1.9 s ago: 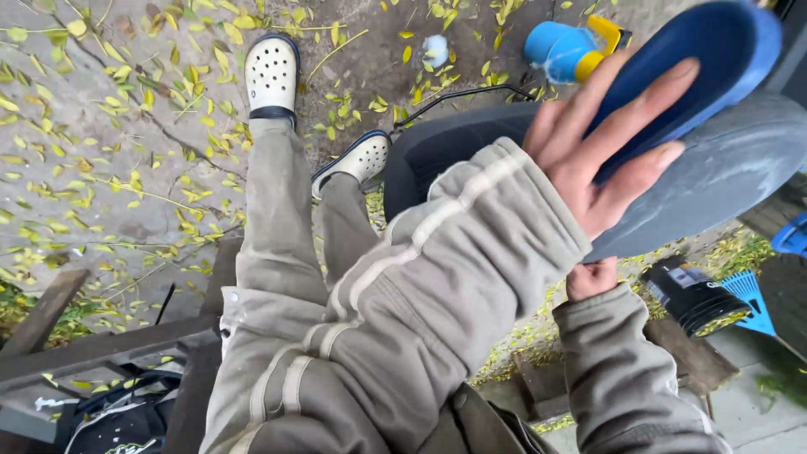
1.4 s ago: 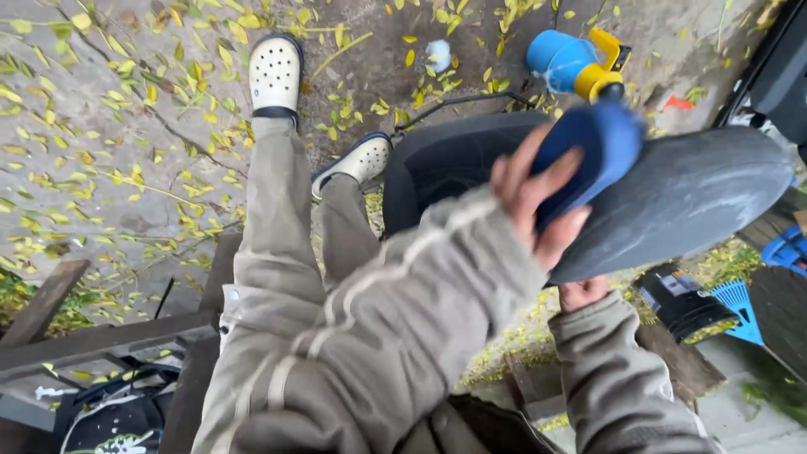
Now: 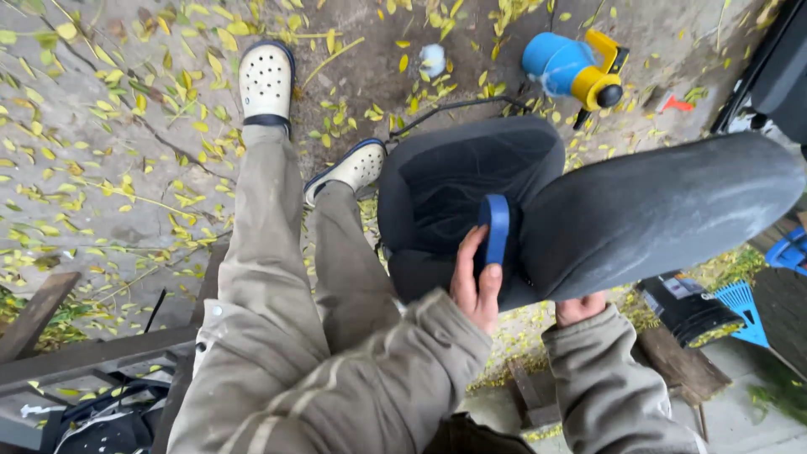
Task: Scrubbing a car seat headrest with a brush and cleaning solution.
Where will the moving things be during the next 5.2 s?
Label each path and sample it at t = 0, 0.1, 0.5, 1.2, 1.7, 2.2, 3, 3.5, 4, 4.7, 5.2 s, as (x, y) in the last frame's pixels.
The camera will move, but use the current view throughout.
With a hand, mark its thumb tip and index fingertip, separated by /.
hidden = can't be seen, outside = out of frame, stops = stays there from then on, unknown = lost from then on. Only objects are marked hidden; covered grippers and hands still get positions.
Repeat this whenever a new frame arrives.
blue scrub brush: (496, 236) (506, 176) (500, 215) (507, 296) (515, 295) (572, 166) (539, 180) (608, 133) (638, 185) (714, 185) (759, 185)
left hand: (498, 247)/(489, 208) (502, 215)/(493, 177) (515, 238)/(497, 190) (526, 323)/(506, 289) (529, 323)/(514, 287) (537, 256)/(520, 213) (549, 217)/(538, 170) (573, 204)/(565, 148) (605, 257)/(619, 215) unknown
right hand: (553, 254)/(564, 237) (551, 258)/(562, 241) (542, 255)/(554, 233) (539, 267)/(552, 243) (542, 264)/(554, 239) (543, 268)/(555, 249) (544, 256)/(554, 233) (529, 250)/(536, 230) (533, 258)/(539, 240) (513, 256)/(528, 237) (510, 256)/(525, 242)

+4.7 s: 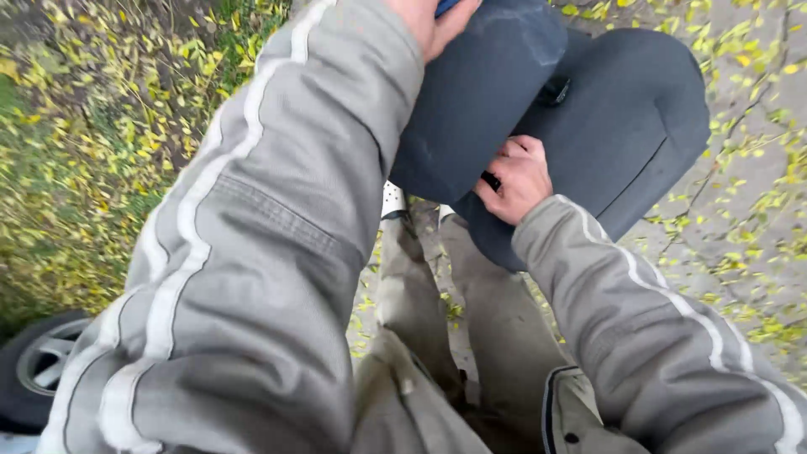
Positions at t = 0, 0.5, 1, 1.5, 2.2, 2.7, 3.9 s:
blue scrub brush: (409, 55) (446, 5) (436, 10) (427, 68) (445, 28) outside (390, 119)

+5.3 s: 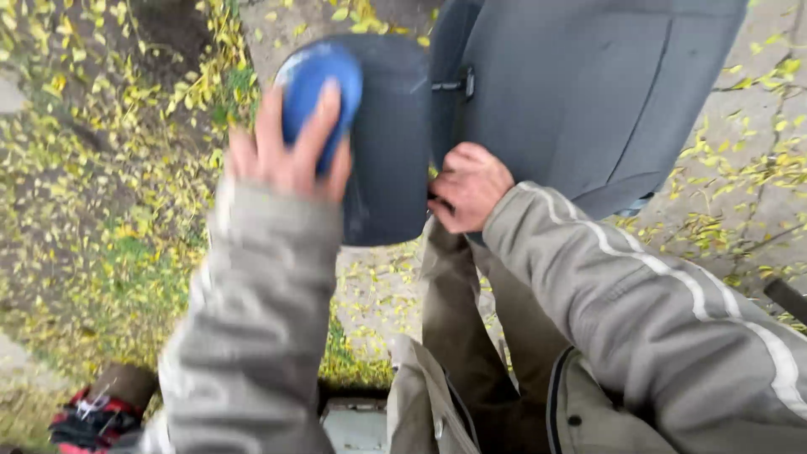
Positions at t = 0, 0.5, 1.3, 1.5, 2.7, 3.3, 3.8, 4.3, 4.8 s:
blue scrub brush: (319, 103) (329, 48) (478, 129) (498, 186) (283, 180) hidden hidden (270, 106) hidden
blue and yellow pump sprayer: hidden hidden hidden outside outside outside (361, 2) (267, 288) (413, 361)
left hand: (333, 172)/(334, 128) (352, 107)/(356, 45) (392, 181)/(431, 150) (391, 228)/(427, 206) (321, 215)/(301, 187) (349, 73)/(336, 45) (354, 46)/(343, 17) (286, 308)/(274, 293) (428, 408)/(420, 391)
right hand: (433, 209)/(436, 198) (433, 212)/(436, 200) (431, 208)/(434, 191) (436, 209)/(445, 197) outside outside (534, 150)/(561, 104) (266, 314)/(259, 291) (458, 416)/(464, 418)

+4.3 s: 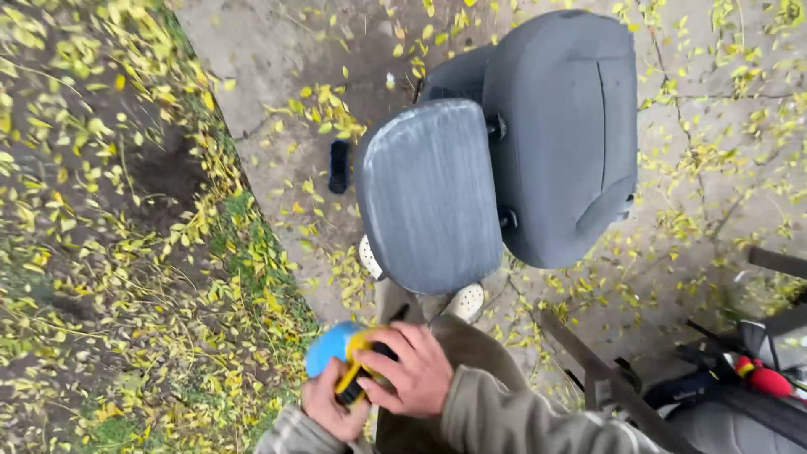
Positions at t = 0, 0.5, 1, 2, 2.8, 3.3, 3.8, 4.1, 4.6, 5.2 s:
blue and yellow pump sprayer: (347, 357) (514, 400) (553, 411) (541, 411) (527, 372) (533, 321) (581, 276) (590, 224) (568, 155) (597, 243)
left hand: (367, 379)/(350, 365) (546, 447)/(532, 429) outside/(577, 442) outside/(565, 446) (565, 403)/(533, 354) (535, 346)/(511, 298) (543, 275)/(511, 231) (548, 208)/(511, 171) (535, 95)/(497, 74) (552, 218)/(509, 188)
right hand: (366, 376)/(358, 348) (592, 430)/(603, 425) (638, 440)/(651, 444) (628, 429)/(651, 436) (582, 381)/(531, 393) (622, 345)/(582, 345) (676, 306)/(636, 293) (703, 284)/(666, 263) (734, 275)/(700, 248) (735, 268)/(699, 244)

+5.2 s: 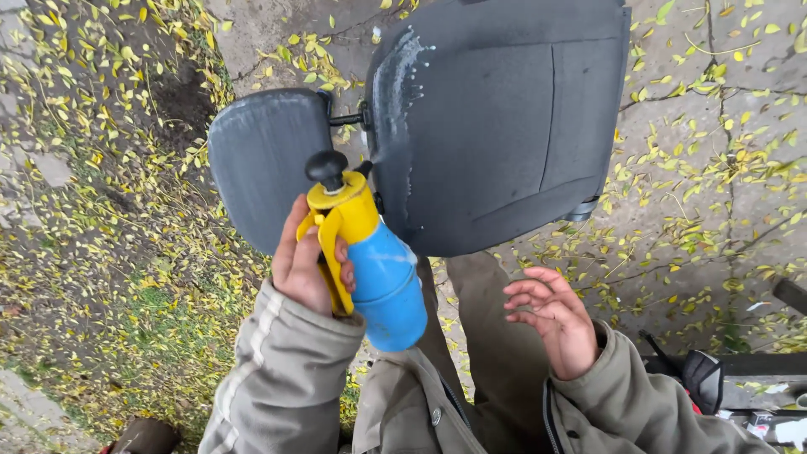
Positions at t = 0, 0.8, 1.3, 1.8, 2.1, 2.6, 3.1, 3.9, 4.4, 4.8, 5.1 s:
blue scrub brush: hidden hidden (282, 152) (278, 196) (275, 226) (282, 279) (299, 194) (242, 203) (264, 141) (300, 103) (301, 128)
blue and yellow pump sprayer: (369, 256) (359, 353) (306, 237) (303, 215) stops
left hand: (309, 230)/(306, 195) (342, 362)/(342, 321) (327, 249)/(298, 240) (322, 239)/(298, 230) (308, 269)/(286, 249) (397, 311)/(373, 264) (410, 222)/(367, 179) (401, 242)/(366, 197) (397, 181)/(360, 133) (397, 150)/(358, 100) (399, 174)/(361, 124)
right hand: (541, 304)/(528, 273) (463, 341)/(450, 311) (359, 224)/(357, 215) unknown

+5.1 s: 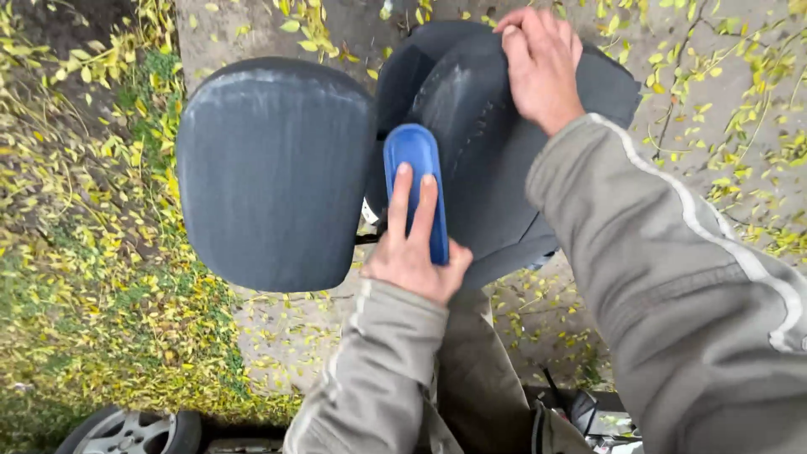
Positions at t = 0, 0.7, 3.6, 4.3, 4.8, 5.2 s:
blue scrub brush: (416, 192) (432, 186) (315, 365) (334, 306) (324, 296) (312, 287)
left hand: (451, 234)/(426, 161) (456, 229)/(426, 152) (427, 338)/(402, 298) (408, 286)/(368, 256) (429, 283)/(373, 255) (416, 263)/(356, 248)

